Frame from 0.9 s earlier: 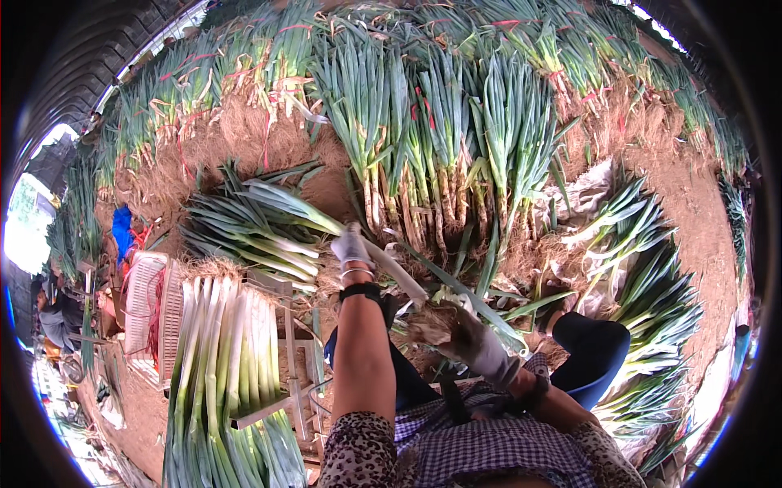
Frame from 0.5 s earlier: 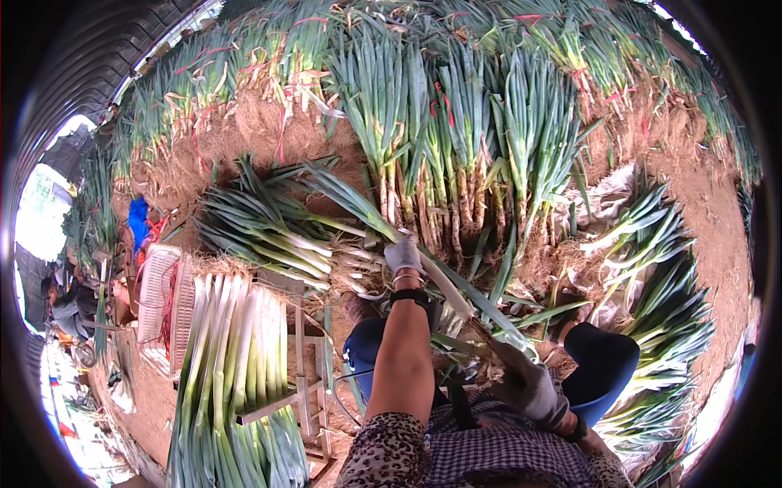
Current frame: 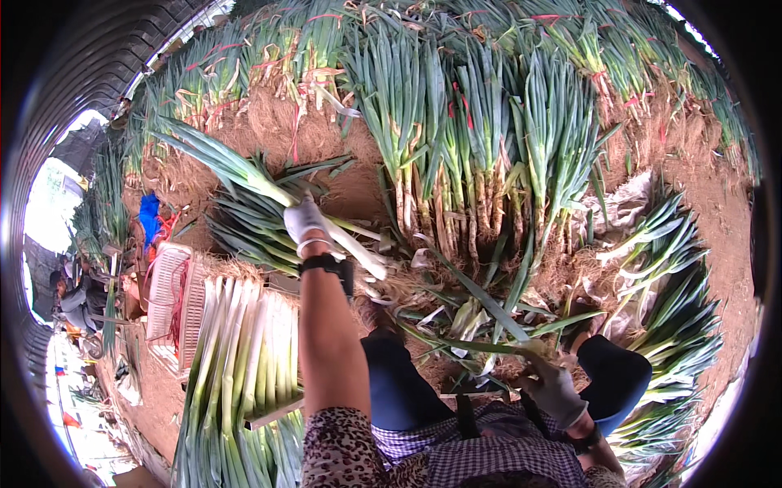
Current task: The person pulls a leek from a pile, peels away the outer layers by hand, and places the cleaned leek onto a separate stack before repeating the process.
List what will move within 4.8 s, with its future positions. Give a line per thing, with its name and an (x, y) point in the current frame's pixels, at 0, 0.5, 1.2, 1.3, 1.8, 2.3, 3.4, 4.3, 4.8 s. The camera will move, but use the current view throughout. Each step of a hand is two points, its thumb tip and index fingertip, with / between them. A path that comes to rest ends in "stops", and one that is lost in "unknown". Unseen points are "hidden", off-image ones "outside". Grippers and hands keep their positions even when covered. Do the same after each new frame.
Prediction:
slender leek: (287, 199) (319, 209) stops
thick leafy leek: (489, 161) (489, 161) (489, 161) (479, 163) (479, 165) (495, 158) (518, 159) (547, 222) (409, 223)
left hand: (299, 192)/(297, 209) (406, 252)/(407, 241) (436, 297)/(439, 285) (440, 296)/(442, 286) (458, 297)/(458, 289) (469, 292)/(470, 285) (498, 264)/(500, 260) (510, 227)/(526, 206) (398, 227)/(405, 212)
right hand: (526, 376)/(527, 351) (510, 315)/(514, 299) (472, 232)/(484, 221) (470, 234)/(478, 226) (474, 238)/(482, 225) (487, 231)/(481, 227) (554, 243)/(542, 246) (587, 391)/(592, 377) (505, 324)/(510, 321)

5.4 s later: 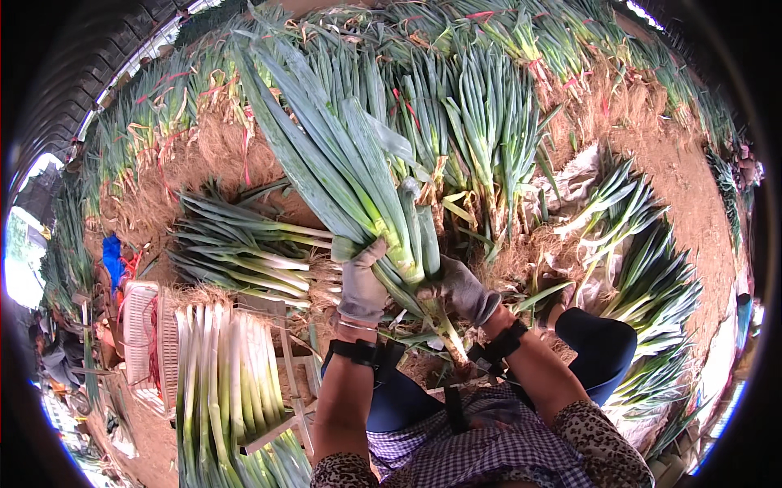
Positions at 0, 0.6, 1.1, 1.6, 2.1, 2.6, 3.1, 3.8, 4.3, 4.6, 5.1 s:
thick leafy leek: (384, 234) (363, 223) (397, 213) (375, 232) (388, 227) (357, 220) (366, 221) (382, 217) (372, 222) (382, 219) (360, 219)
left hand: (382, 236)/(385, 224) (361, 228)/(362, 220) (394, 223)/(402, 208) (381, 230)/(372, 217) (394, 227)/(394, 217) (367, 213)/(352, 201) (373, 227)/(361, 215) (380, 228)/(379, 219) (369, 227)/(362, 220) (385, 227)/(377, 215) (372, 228)/(351, 218)
right hand: (414, 294)/(412, 263) (503, 330)/(510, 297) (429, 265)/(424, 241) (505, 321)/(506, 311) (402, 274)/(408, 238) (438, 304)/(446, 293) (410, 274)/(424, 237) (435, 276)/(446, 268) (440, 293)/(447, 261) (410, 274)/(416, 254) (475, 328)/(487, 297)

